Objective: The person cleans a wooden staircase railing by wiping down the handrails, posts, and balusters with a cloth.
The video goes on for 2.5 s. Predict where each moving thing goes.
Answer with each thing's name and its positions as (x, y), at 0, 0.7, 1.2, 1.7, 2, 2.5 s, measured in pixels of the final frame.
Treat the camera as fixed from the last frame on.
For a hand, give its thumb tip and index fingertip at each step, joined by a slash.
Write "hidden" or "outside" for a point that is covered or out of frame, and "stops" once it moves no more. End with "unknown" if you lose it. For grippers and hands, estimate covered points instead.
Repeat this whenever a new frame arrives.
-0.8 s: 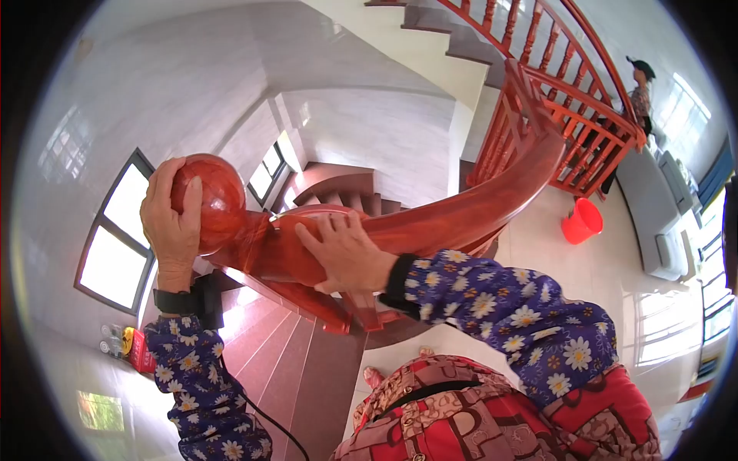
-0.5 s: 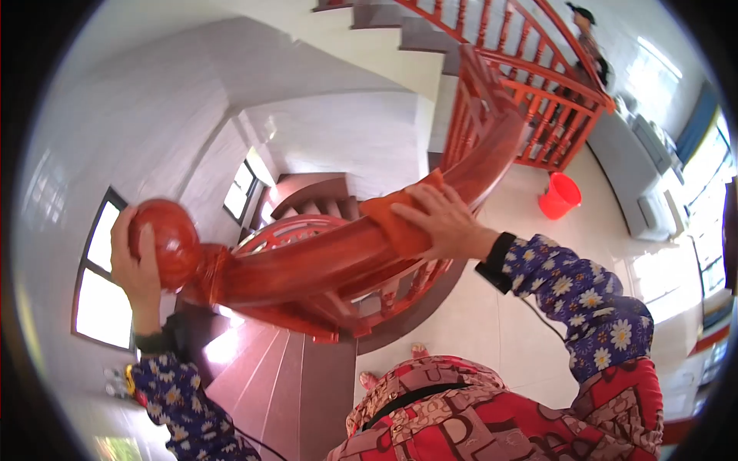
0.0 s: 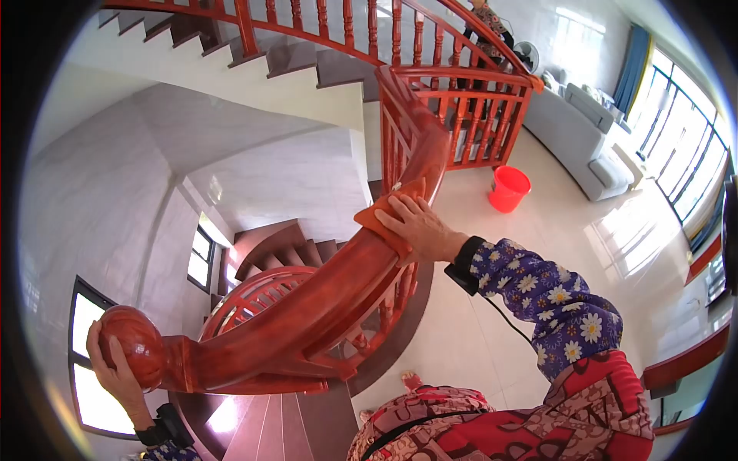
orange cleaning cloth: (391, 218) (223, 354) (327, 274) (365, 244) (284, 314) (409, 197)
right hand: (402, 259)/(377, 210) (272, 388)/(211, 359) (342, 302)/(314, 260) (345, 264)/(346, 231) (285, 344)/(272, 300) (394, 197)/(393, 180)

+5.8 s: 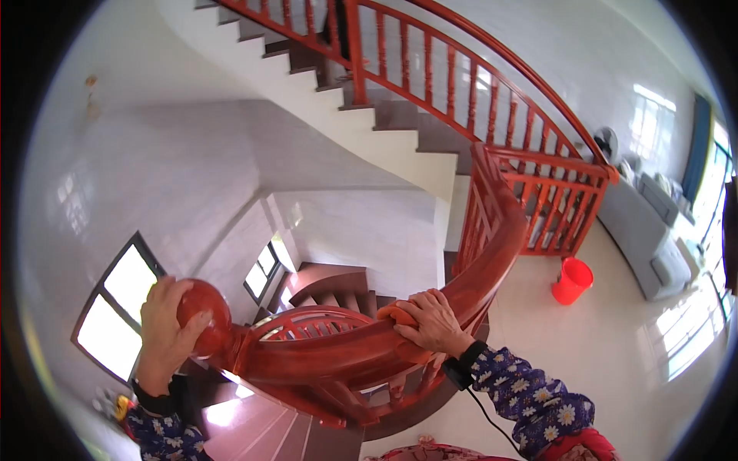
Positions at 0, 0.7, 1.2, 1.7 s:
orange cleaning cloth: (408, 326) (481, 275) hidden hidden
left hand: (199, 315)/(185, 282) (197, 292)/(185, 277) unknown
right hand: (398, 325)/(400, 304) (467, 277)/(469, 264) unknown

